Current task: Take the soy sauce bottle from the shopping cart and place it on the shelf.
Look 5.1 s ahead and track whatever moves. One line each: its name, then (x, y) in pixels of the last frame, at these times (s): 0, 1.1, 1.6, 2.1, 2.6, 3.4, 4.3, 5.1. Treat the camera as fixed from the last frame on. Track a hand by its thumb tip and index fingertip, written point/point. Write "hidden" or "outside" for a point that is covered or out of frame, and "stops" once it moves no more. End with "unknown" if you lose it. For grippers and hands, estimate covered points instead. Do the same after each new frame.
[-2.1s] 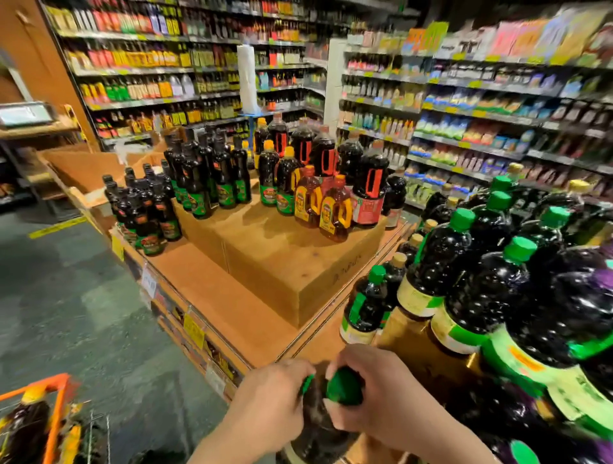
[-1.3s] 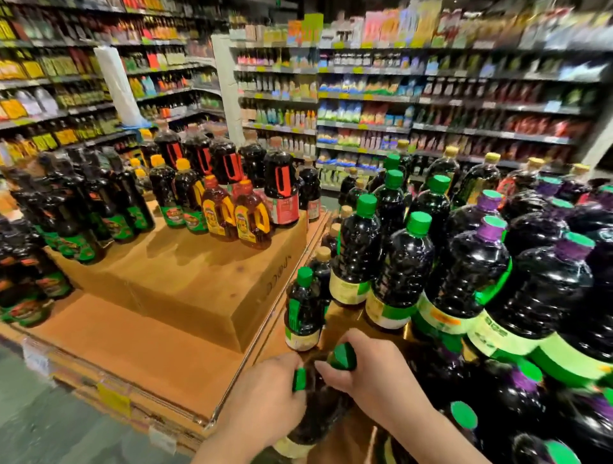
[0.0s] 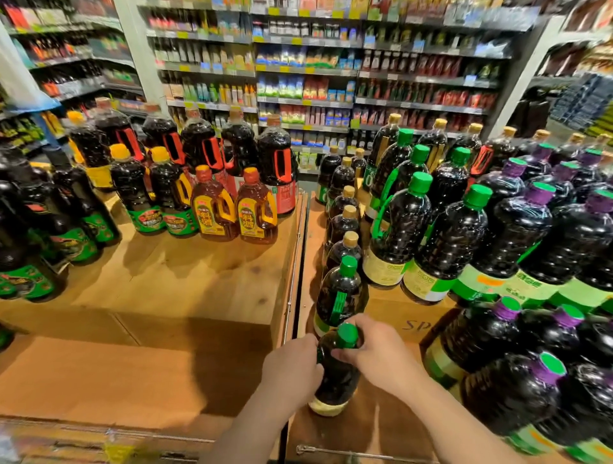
dark soy sauce bottle with green cap and handle: (335, 371) (339, 351) stops
left hand: (320, 355)/(319, 348) (268, 432)/(267, 422) outside unknown
right hand: (331, 349)/(340, 327) (284, 448)/(279, 437) outside unknown

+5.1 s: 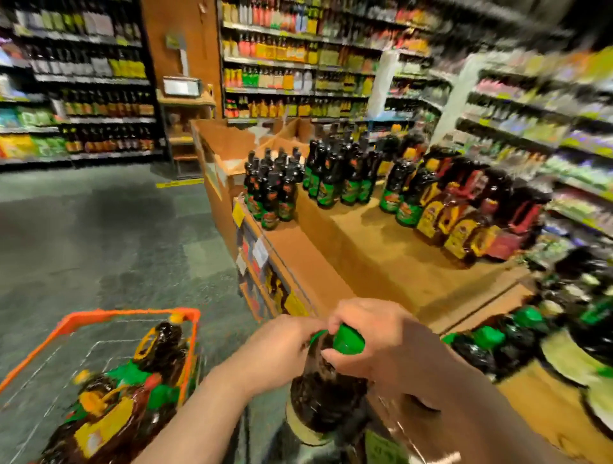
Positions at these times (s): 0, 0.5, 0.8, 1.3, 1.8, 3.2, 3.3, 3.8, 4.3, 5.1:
soy sauce bottle with green cap and green-white label: (328, 390) (514, 436) (554, 451) (582, 449) (583, 458) hidden hidden hidden hidden hidden
soy sauce bottle with green cap and pale yellow label: (162, 441) (162, 441) (162, 441) (162, 441) (162, 441) (162, 441) (162, 441) (162, 441) (164, 418) (125, 427)
left hand: (332, 355)/(335, 336) (531, 416)/(500, 397) (564, 436)/(550, 416) (582, 463)/(589, 455) (583, 460)/(568, 408) (181, 458)/(174, 457) outside outside (138, 429)/(133, 432) (145, 425)/(85, 407)
right hand: (323, 350)/(331, 332) (558, 372)/(578, 371) (602, 392)/outside outside/(612, 407) outside (187, 434)/(183, 425) (152, 455)/(151, 445) (156, 364)/(154, 375) (170, 384)/(152, 396) (88, 418)/(91, 397)

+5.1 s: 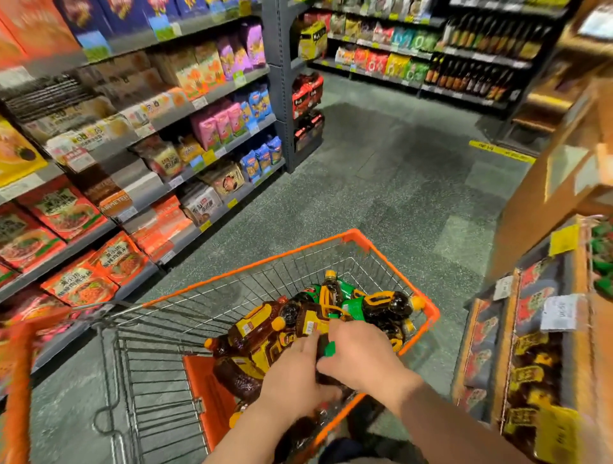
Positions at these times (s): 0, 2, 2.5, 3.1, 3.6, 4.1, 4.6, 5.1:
soy sauce bottle with green cap and pale yellow label: (328, 364) outside hidden outside stops

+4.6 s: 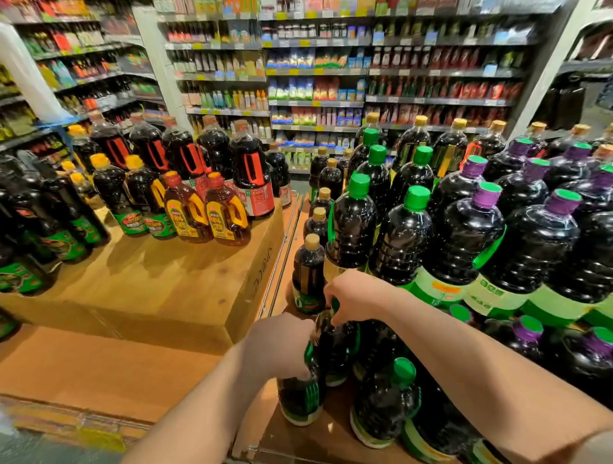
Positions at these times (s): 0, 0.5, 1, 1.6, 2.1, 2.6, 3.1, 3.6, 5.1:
dark soy sauce bottle with green cap and handle: (301, 385) (327, 401) (335, 410) (341, 423) hidden hidden hidden hidden hidden
left hand: (310, 366)/(303, 339) (347, 368)/(320, 361) (341, 375)/(315, 388) (322, 425)/(296, 397) outside outside outside outside outside
right hand: (329, 317)/(327, 298) (331, 319)/(330, 302) (315, 304)/(314, 298) (212, 402)/(217, 387) outside outside outside outside outside

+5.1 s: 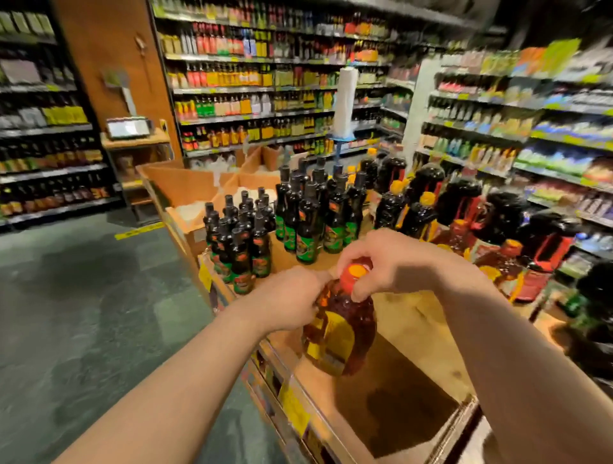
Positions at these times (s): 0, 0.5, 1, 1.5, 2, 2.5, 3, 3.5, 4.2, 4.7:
amber bottle with red cap and yellow label: (340, 323) (429, 282) (455, 302) (461, 306) (475, 295) (480, 294) (488, 284) stops
left hand: (313, 303)/(326, 292) (419, 271)/(424, 256) (483, 300)/(462, 279) (482, 291)/(489, 274) (483, 261)/(518, 254) (479, 267)/(509, 246) (384, 279)/(388, 274) (197, 342)/(196, 331) outside outside
right hand: (346, 294)/(333, 277) (442, 255)/(439, 240) (468, 267)/(489, 269) (488, 265)/(495, 274) (498, 263)/(507, 261) (496, 260)/(513, 259) (390, 277)/(386, 268) (205, 337)/(202, 326) outside outside

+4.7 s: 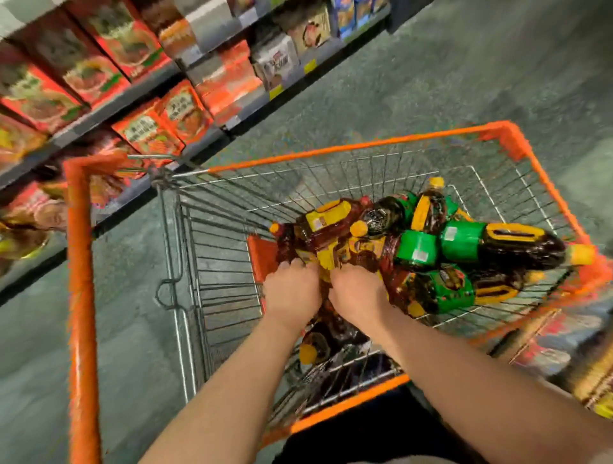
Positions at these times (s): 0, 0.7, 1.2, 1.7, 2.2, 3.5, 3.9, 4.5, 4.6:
amber bottle with red cap and yellow label: (299, 258) (304, 268) (354, 271) outside hidden hidden hidden hidden hidden
left hand: (312, 282)/(309, 272) (314, 281)/(317, 271) (347, 264)/(356, 255) outside unknown
right hand: (335, 290)/(338, 285) (334, 292)/(332, 296) (363, 267)/(365, 268) outside unknown

